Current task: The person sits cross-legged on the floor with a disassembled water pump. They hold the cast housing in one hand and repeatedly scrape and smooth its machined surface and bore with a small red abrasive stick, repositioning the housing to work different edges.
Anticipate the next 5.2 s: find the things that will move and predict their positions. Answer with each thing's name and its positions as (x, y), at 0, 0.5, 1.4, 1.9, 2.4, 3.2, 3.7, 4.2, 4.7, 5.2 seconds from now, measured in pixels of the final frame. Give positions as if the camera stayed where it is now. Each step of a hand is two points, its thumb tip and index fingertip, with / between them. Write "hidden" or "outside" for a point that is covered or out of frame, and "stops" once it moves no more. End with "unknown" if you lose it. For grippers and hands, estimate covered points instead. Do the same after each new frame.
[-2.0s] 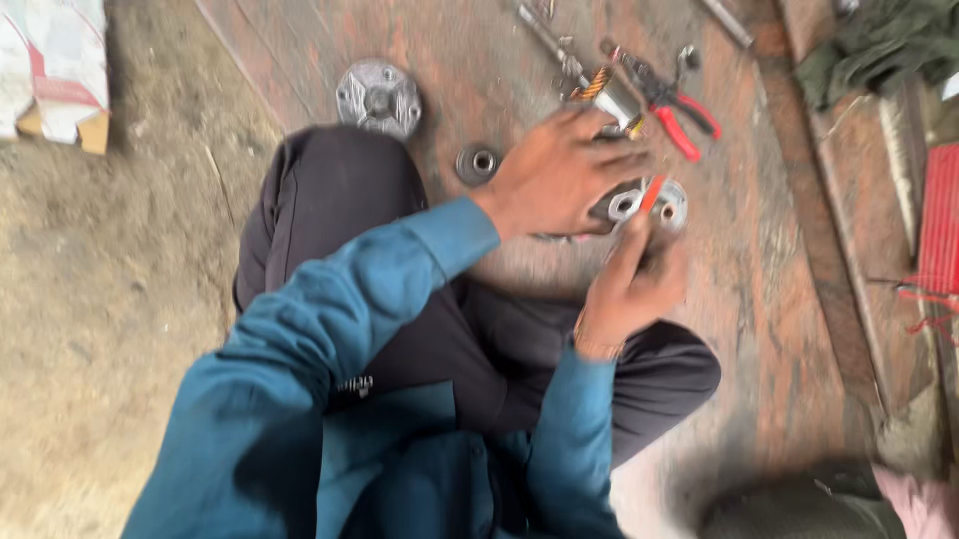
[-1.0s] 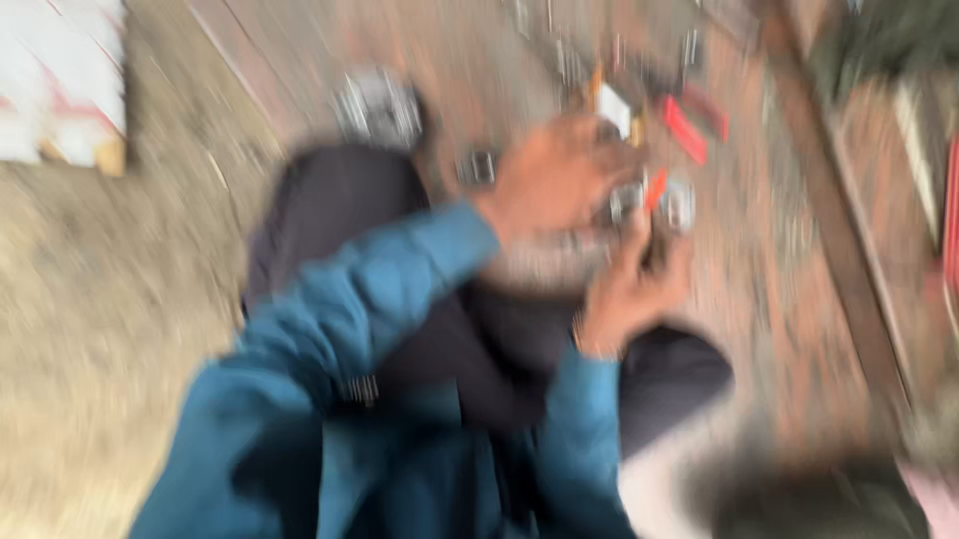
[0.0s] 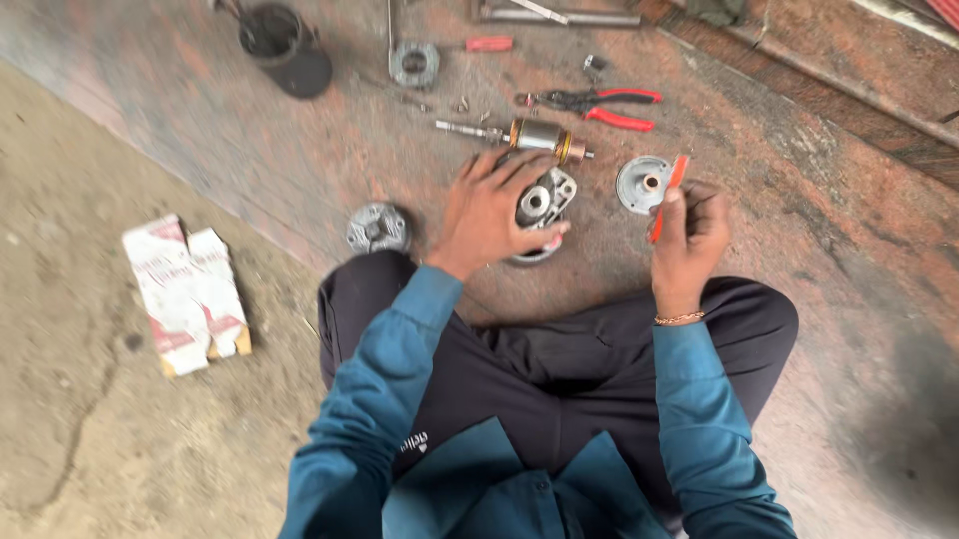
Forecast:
cast metal housing: (536, 198) (534, 201) (517, 216) (528, 207) (538, 213) (545, 195) (556, 193) (547, 197) (522, 193) (522, 193)
small red abrasive stick: (670, 195) (648, 210) (660, 215) (657, 228) (610, 230) (565, 193) (581, 181) (648, 208) (631, 229) (630, 222)
left hand: (561, 227)/(551, 162) (543, 178)/(549, 178) (449, 149)/(495, 150) (509, 181)/(526, 169) (560, 248)/(559, 160) (555, 218)/(559, 153) (561, 222)/(567, 146) (558, 254)/(553, 165) (766, 450)/(726, 394) (793, 486)/(752, 440)
right hand: (674, 193)/(675, 194) (657, 198)/(649, 201) (674, 216)/(663, 227) (665, 226)/(658, 224) (613, 238)/(617, 212) (567, 198)/(568, 165) (580, 204)/(580, 189) (647, 219)/(655, 189) (639, 227)/(639, 203) (637, 228)/(636, 207)

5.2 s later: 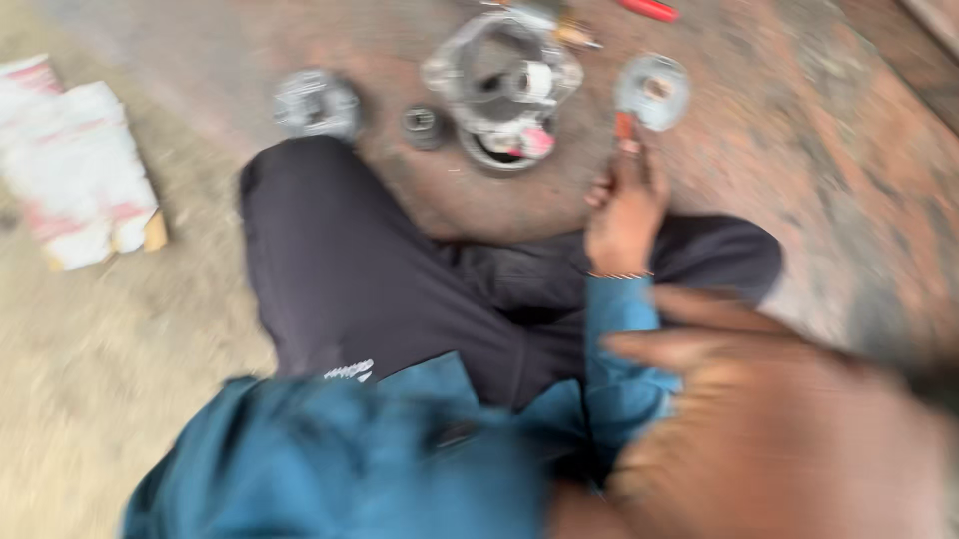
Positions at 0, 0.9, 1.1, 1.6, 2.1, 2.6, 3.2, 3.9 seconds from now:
cast metal housing: (502, 75) (522, 87) (523, 83) (514, 92) (514, 100) (521, 104) (534, 112) (538, 107)
small red abrasive stick: (625, 135) (637, 127) (627, 129) (564, 130) (548, 95) (548, 114) (562, 127) (563, 159)
left hand: (756, 438)/(721, 388) (512, 163)/(554, 20) (523, 139)/(565, 33) (538, 148)/(514, 30) (525, 145)/(519, 48) (533, 138)/(523, 53) (535, 146)/(525, 61) (538, 147)/(530, 52)
right hand: (632, 142)/(634, 117) (643, 130)/(627, 126) (629, 135)/(635, 102) (562, 151)/(588, 99) (548, 112)/(561, 59) (549, 127)/(561, 74) (565, 152)/(577, 109) (575, 164)/(585, 127)

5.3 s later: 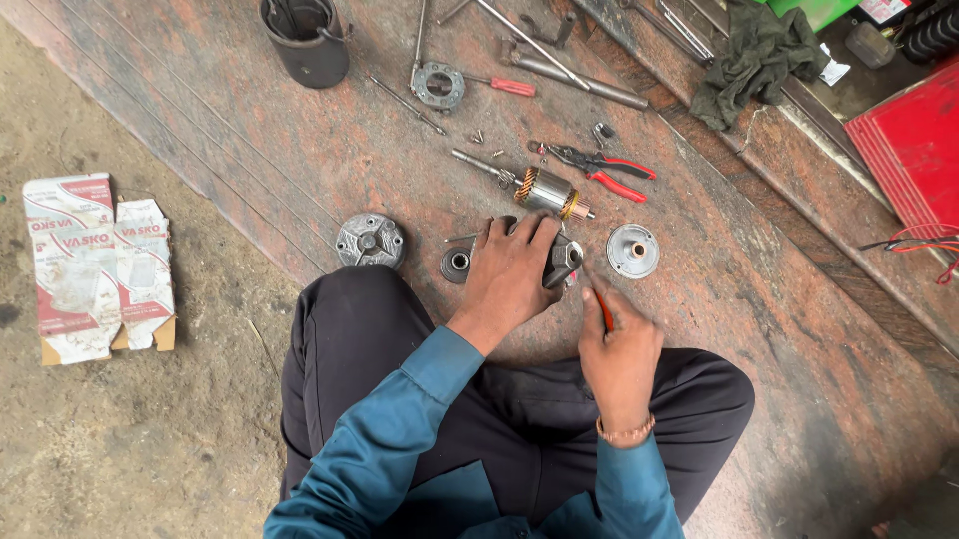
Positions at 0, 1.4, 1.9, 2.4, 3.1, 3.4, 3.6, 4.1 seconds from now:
cast metal housing: (557, 258) (556, 266) (542, 249) (545, 240) (554, 255) stops
small red abrasive stick: (602, 307) (603, 293) (602, 263) (585, 259) (604, 273) (602, 283) (594, 301) (594, 307)
left hand: (554, 293)/(552, 223) (522, 285)/(606, 243) (511, 270)/(576, 219) (572, 277)/(575, 234) (582, 289)/(581, 246) (570, 279)/(574, 240) (561, 279)/(579, 243) (572, 278)/(585, 246)
right hand: (586, 296)/(588, 267) (607, 311)/(612, 279) (606, 276)/(598, 269) (589, 272)/(581, 270) (605, 286)/(598, 281) (604, 294)/(606, 275) (588, 297)/(588, 271) (585, 292)/(587, 260)

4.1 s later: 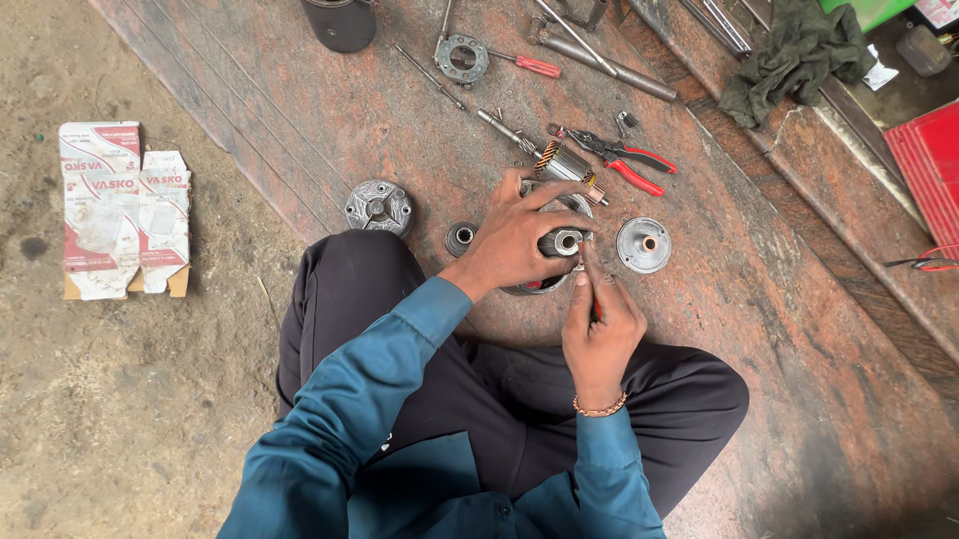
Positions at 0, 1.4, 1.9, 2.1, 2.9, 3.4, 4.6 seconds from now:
cast metal housing: (559, 234) (562, 233) (580, 220) (577, 221) (559, 250) (554, 245) (568, 240)
small red abrasive stick: (593, 292) (594, 294) (611, 273) (610, 267) (629, 270) (629, 306) (609, 290)
left hand: (575, 263)/(591, 231) (591, 254)/(590, 221) (603, 244)/(605, 217) (599, 243)/(603, 220) (598, 269)/(589, 245) (587, 252)/(574, 236) (595, 255)/(584, 232)
right hand: (585, 276)/(591, 244) (583, 274)/(593, 245) (599, 254)/(607, 220) (599, 254)/(606, 220) (622, 270)/(636, 239) (618, 303)/(632, 275) (590, 270)/(593, 244)

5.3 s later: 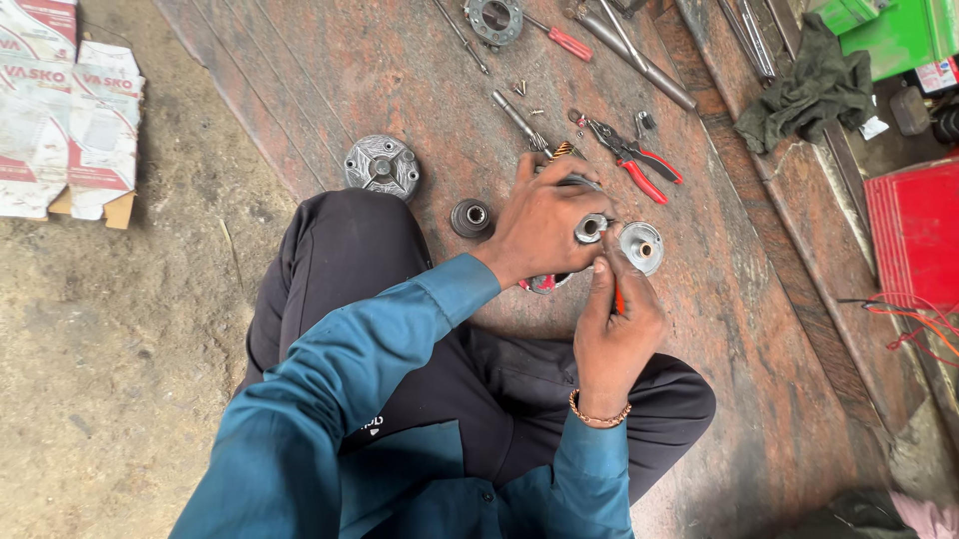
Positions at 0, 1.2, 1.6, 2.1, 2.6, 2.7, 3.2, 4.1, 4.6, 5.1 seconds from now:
cast metal housing: (581, 223) (580, 242) (582, 245) (582, 248) (581, 249) (581, 248) (581, 249) (580, 248) (574, 238) (576, 241)
small red abrasive stick: (617, 289) (609, 305) (606, 313) (606, 317) (608, 310) (602, 315) (604, 316) (605, 308) (597, 292) (598, 283)
left hand: (614, 237)/(603, 218) (603, 261)/(599, 236) (605, 259)/(597, 237) (604, 261)/(597, 242) (601, 263)/(600, 242) (603, 264)/(599, 242) (602, 265)/(599, 240) (603, 261)/(601, 241) (596, 261)/(596, 236) (591, 257)/(592, 242)
right hand: (605, 263)/(611, 235) (596, 283)/(607, 261) (600, 283)/(612, 256) (596, 288)/(612, 262) (594, 285)/(609, 261) (594, 288)/(610, 263) (597, 287)/(614, 262) (599, 283)/(618, 260) (589, 285)/(608, 261) (590, 280)/(608, 256)

